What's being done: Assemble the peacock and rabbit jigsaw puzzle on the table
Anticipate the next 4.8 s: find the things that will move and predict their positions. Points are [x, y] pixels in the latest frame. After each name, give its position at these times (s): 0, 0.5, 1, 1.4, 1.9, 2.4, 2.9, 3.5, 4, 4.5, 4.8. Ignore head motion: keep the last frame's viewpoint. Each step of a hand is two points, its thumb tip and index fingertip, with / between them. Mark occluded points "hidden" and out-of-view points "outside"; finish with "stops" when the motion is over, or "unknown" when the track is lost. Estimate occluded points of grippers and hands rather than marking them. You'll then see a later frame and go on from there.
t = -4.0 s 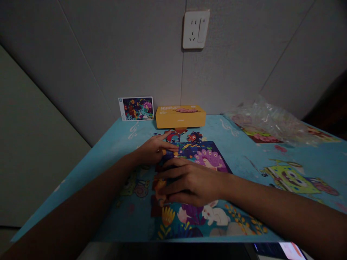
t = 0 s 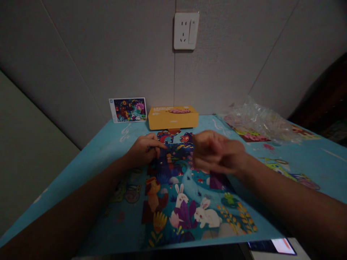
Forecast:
dark jigsaw piece with red animal figure: [186, 138] [185, 139] [180, 137] [175, 142] [174, 147] [174, 147] [174, 148] [164, 136] stops
left hand: [151, 151]/[167, 151] [150, 151]/[167, 151] [153, 152]/[174, 141] [154, 150]/[172, 147] [151, 150]/[171, 149] [151, 151]/[172, 148] [152, 152]/[173, 147] [148, 148]/[164, 137] [149, 147]/[161, 137] [151, 147]/[161, 136] [154, 150]/[169, 134]
right hand: [217, 147]/[216, 160] [186, 144]/[189, 138] [185, 144]/[188, 137] [181, 145]/[185, 143] [179, 152]/[188, 153] [181, 151]/[186, 156] [181, 151]/[183, 153] [192, 138]/[191, 138] [184, 141]/[185, 139] [186, 144]/[186, 135] [184, 141]/[186, 128]

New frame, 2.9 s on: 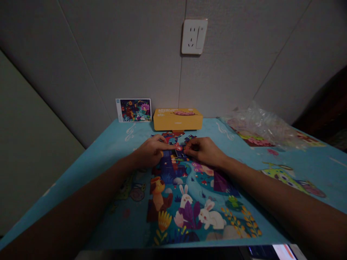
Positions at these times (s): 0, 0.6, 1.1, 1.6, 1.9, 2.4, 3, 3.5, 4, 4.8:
dark jigsaw piece with red animal figure: [179, 149] [170, 137] stops
dark purple jigsaw piece with green markings: [191, 137] [190, 139] [189, 140] [188, 140] [186, 139] [183, 144] [181, 149] stops
left hand: [157, 152]/[177, 148] [153, 148]/[169, 138] [154, 147]/[165, 138] [156, 147]/[166, 137] [159, 150]/[174, 135] [160, 154]/[178, 148] stops
right hand: [185, 152]/[187, 154] [196, 140]/[195, 140] [188, 143]/[189, 141] [190, 145]/[190, 136] [189, 143]/[190, 130] [186, 149]/[181, 141] [186, 147]/[183, 145] [186, 147]/[183, 146] [185, 147]/[189, 148] [188, 142]/[189, 147]

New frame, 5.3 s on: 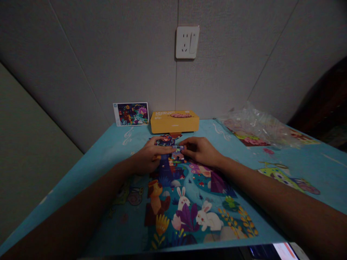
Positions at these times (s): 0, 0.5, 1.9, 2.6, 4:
dark purple jigsaw piece with green markings: [178, 152] [172, 135] [168, 143] stops
purple jigsaw piece with red-orange patch: hidden [187, 144] [178, 153] stops
left hand: [160, 159]/[176, 151] [153, 149]/[168, 134] [168, 159]/[173, 146] [165, 159]/[175, 148] [164, 162]/[176, 155]
right hand: [183, 151]/[179, 149] [188, 145]/[187, 142] [181, 153]/[180, 152] [186, 154]/[179, 150] [185, 155]/[177, 142]

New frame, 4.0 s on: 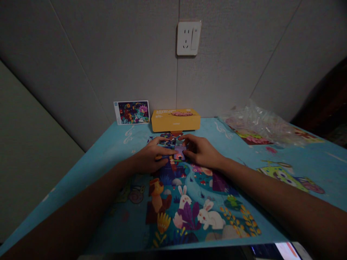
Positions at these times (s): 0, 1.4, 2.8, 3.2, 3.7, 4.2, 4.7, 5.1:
purple jigsaw piece with red-orange patch: [180, 151] [179, 153] [179, 153] [179, 154] [178, 154] [178, 155] [176, 157] [176, 157]
left hand: [165, 160]/[177, 154] [166, 161]/[176, 162] [166, 162]/[176, 163] [164, 162]/[174, 165] stops
right hand: [186, 153]/[178, 141] [185, 153]/[178, 142] [186, 153]/[177, 147] [184, 154]/[175, 149] [184, 154]/[176, 150] [184, 155]/[176, 150] [183, 156]/[173, 153] [183, 156]/[173, 153]

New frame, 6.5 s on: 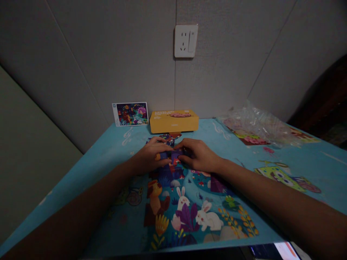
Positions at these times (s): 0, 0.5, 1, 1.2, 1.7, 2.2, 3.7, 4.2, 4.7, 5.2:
dark purple jigsaw piece with green markings: [168, 141] [168, 141] [168, 141] [167, 141] [167, 140] [173, 146] [175, 153] stops
purple jigsaw piece with red-orange patch: [176, 156] [185, 148] [192, 139] [191, 140] [190, 140] hidden [191, 138] stops
left hand: [170, 161]/[174, 152] [170, 161]/[174, 155] [165, 151]/[167, 152] [163, 148]/[166, 139] [164, 147]/[166, 142] [169, 154]/[174, 138] [168, 158]/[173, 148] stops
right hand: [181, 157]/[176, 152] [190, 146]/[184, 142] [195, 138]/[191, 133] [194, 138]/[190, 135] [187, 141]/[184, 137] [181, 154]/[173, 137] [185, 156]/[178, 149] [186, 157]/[180, 151] stops

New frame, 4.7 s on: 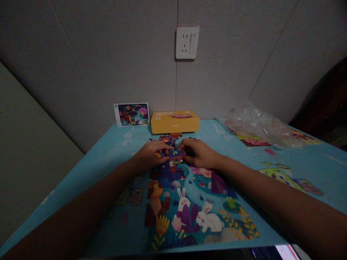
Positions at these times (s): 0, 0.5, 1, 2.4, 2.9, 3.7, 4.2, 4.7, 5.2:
dark jigsaw piece with red animal figure: [168, 139] [168, 139] [168, 139] [168, 139] [167, 141] [169, 140] [176, 141] [177, 144] [179, 145]
dark purple jigsaw piece with green markings: [176, 154] [176, 153] [176, 155] [190, 142] [191, 142] hidden hidden hidden hidden
left hand: [168, 157]/[173, 150] [167, 158]/[173, 149] [168, 157]/[174, 150] [163, 150]/[165, 138] [165, 154]/[167, 149] [165, 153]/[169, 143] [166, 159]/[173, 147] [166, 159]/[174, 141] [165, 158]/[174, 143]
right hand: [187, 157]/[182, 152] [187, 158]/[182, 152] [187, 157]/[184, 153] [195, 139]/[193, 138] [197, 139]/[193, 136] [190, 141]/[187, 138] [183, 144]/[180, 143] [185, 146]/[186, 143] [186, 148]/[180, 140]

